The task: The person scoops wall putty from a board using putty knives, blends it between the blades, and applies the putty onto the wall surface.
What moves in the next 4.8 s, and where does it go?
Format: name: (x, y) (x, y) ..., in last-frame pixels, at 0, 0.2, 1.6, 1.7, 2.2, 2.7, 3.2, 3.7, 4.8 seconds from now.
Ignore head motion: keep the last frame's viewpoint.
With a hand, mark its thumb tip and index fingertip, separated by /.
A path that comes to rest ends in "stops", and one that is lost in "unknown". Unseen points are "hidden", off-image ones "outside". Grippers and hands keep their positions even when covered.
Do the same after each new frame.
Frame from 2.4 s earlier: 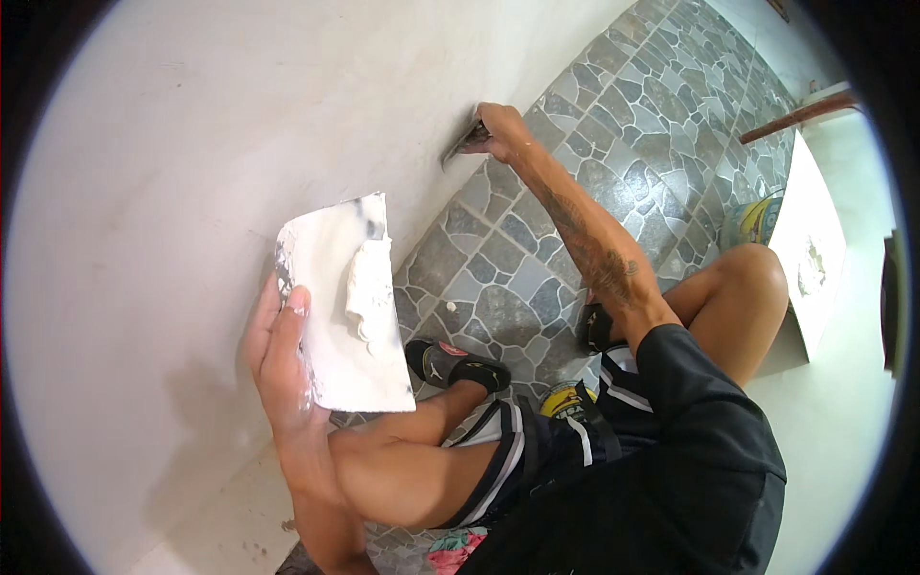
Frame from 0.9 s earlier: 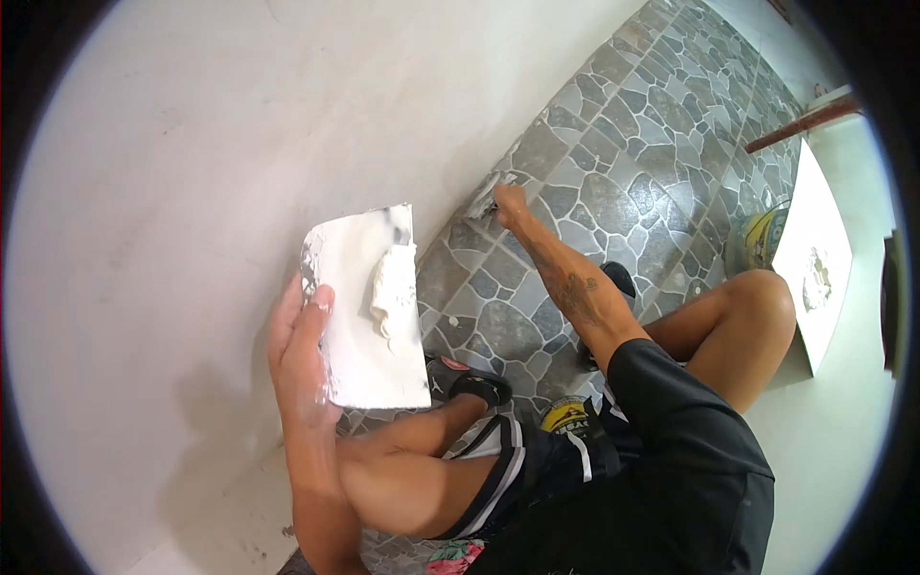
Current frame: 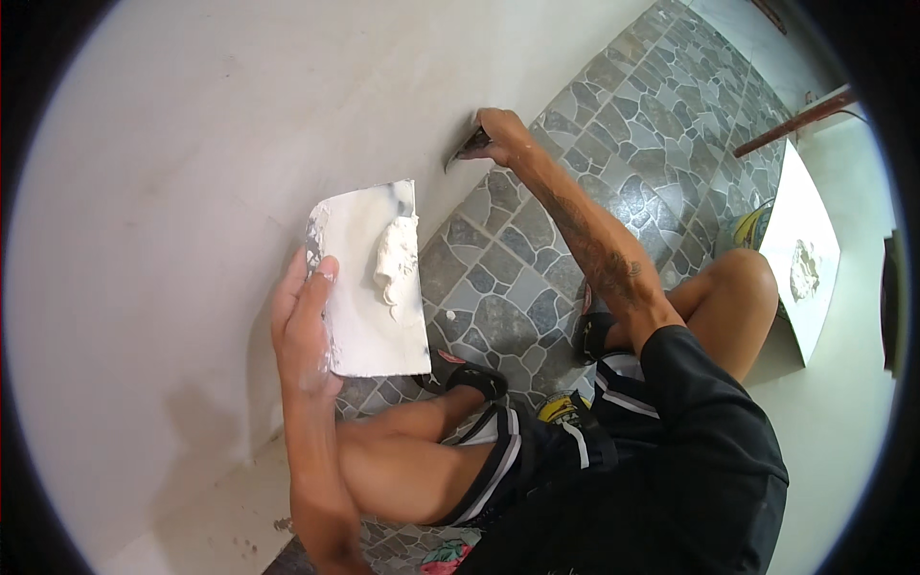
wide putty-coated scraper blade: (369, 280) (369, 276) (360, 248) (356, 262) (359, 287) (358, 294) (355, 297) (351, 296) (364, 286)
dark-gripped metal putty knife: (464, 141) (473, 121) (514, 179) (519, 156) (492, 205) (478, 196) (475, 183) (484, 195) (500, 173)
left hand: (327, 258)/(337, 233) (331, 257)/(344, 228) (322, 237)/(342, 216) (319, 248)/(337, 226) (319, 262)/(326, 243) (314, 270)/(321, 251) (309, 276)/(316, 254) (312, 273)/(319, 253) (327, 263)/(334, 240)
right hand: (458, 123)/(463, 129) (474, 124)/(483, 119) (560, 165)/(511, 172) (542, 154)/(541, 161) (499, 214)/(502, 213) (480, 187)/(475, 188) (483, 170)/(475, 172) (475, 195)/(481, 189) (498, 175)/(501, 172)

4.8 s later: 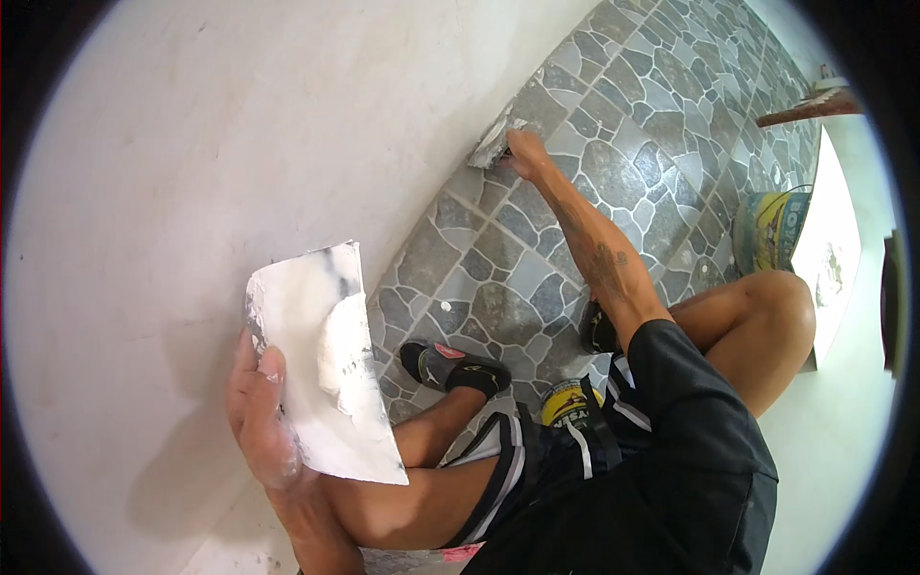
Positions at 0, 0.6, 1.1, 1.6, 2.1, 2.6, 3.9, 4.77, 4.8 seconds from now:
wide putty-coated scraper blade: (323, 362) (331, 363) (322, 362) (324, 357) (361, 346) (428, 464) (551, 475) (405, 357) (402, 357)
dark-gripped metal putty knife: (493, 141) (483, 129) (503, 155) (492, 181) (590, 199) (585, 505) (586, 428) (519, 185) (511, 180)
left hand: (269, 353)/(280, 299) (271, 350)/(279, 304) (264, 353)/(279, 297) (265, 355)/(278, 292) (300, 356)/(321, 304) (364, 484)/(398, 409) (549, 508)/(557, 499) (383, 371)/(367, 335) (382, 369)/(367, 334)
right hand: (491, 143)/(495, 139) (499, 116)/(491, 119) (515, 171)/(522, 155) (502, 182)/(500, 175) (603, 272)/(584, 217) (625, 465)/(571, 553) (633, 413)/(604, 389) (542, 178)/(534, 172) (532, 172)/(524, 166)

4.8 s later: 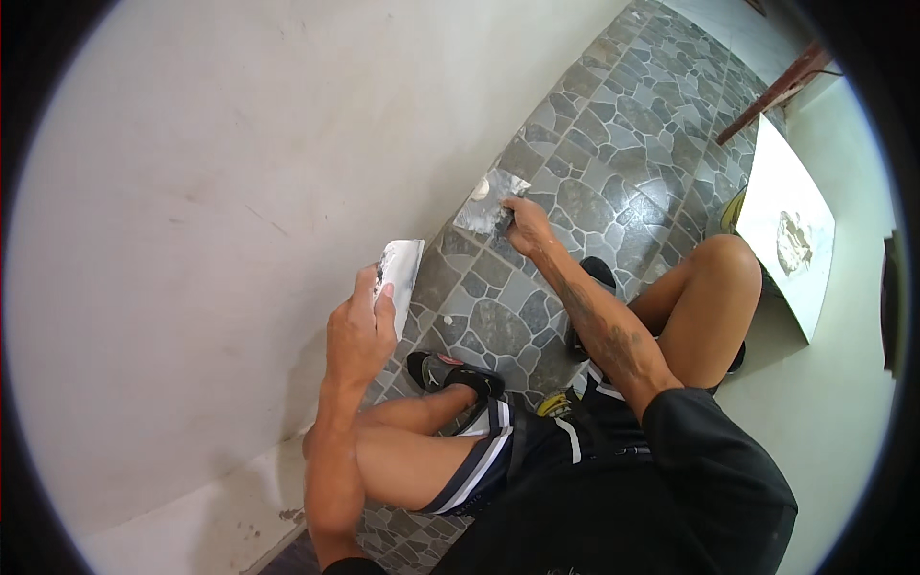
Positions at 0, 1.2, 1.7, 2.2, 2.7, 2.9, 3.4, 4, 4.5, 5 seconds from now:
wide putty-coated scraper blade: (401, 285) (383, 285) (380, 297) (390, 286) (367, 281) (368, 284) (365, 285) (369, 282) (407, 227) (624, 143)
dark-gripped metal putty knife: (492, 203) outside (396, 61) (439, 153) (472, 70) outside outside (425, 138) (483, 138) (742, 185)
left hand: (386, 289)/(380, 268) (368, 291)/(362, 280) (365, 313)/(362, 297) (373, 295)/(367, 282) (347, 268)/(345, 265) (347, 270)/(343, 266) (343, 272)/(340, 268) (343, 267)/(341, 258) (375, 210)/(393, 202) (611, 113)/(615, 107)
right hand: (506, 196)/(501, 192) (419, 3)/outside (420, 75)/(385, 56) (454, 168)/(431, 150) (488, 78)/(473, 79) (475, 20)/(455, 1) outside (448, 154)/(417, 135) (498, 189)/(471, 146) (752, 219)/(740, 189)

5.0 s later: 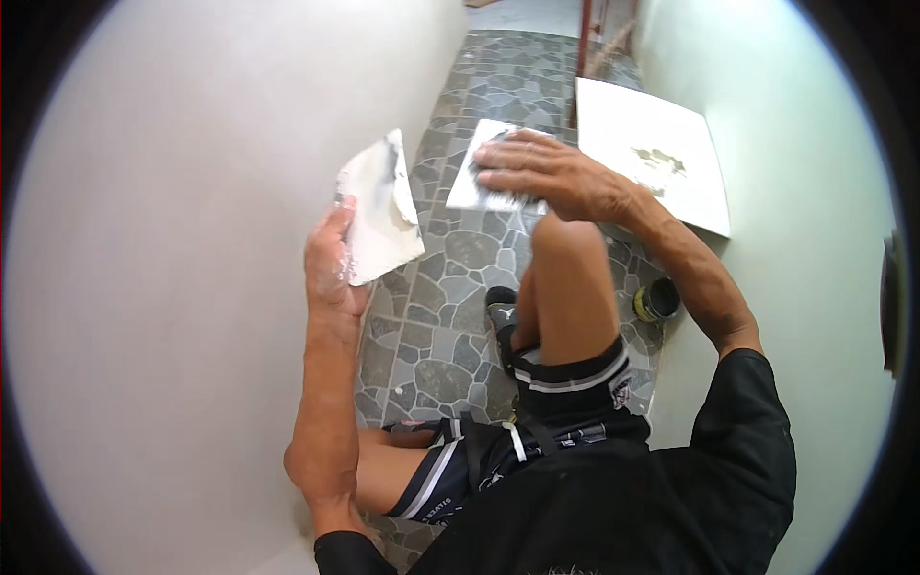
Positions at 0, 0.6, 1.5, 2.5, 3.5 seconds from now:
wide putty-coated scraper blade: (379, 208) (572, 173) (614, 156) (615, 148) (619, 159)
dark-gripped metal putty knife: (499, 168) (671, 195) (677, 192) (685, 149) (684, 189)
left hand: (351, 200)/(370, 187) (551, 150)/(555, 147) (606, 131)/(608, 130) (610, 127)/(608, 125) (605, 138)/(608, 143)
right hand: (540, 183)/(482, 176) (688, 215)/(671, 194) (694, 211)/(688, 189) (692, 134)/(690, 141) (695, 176)/(681, 178)

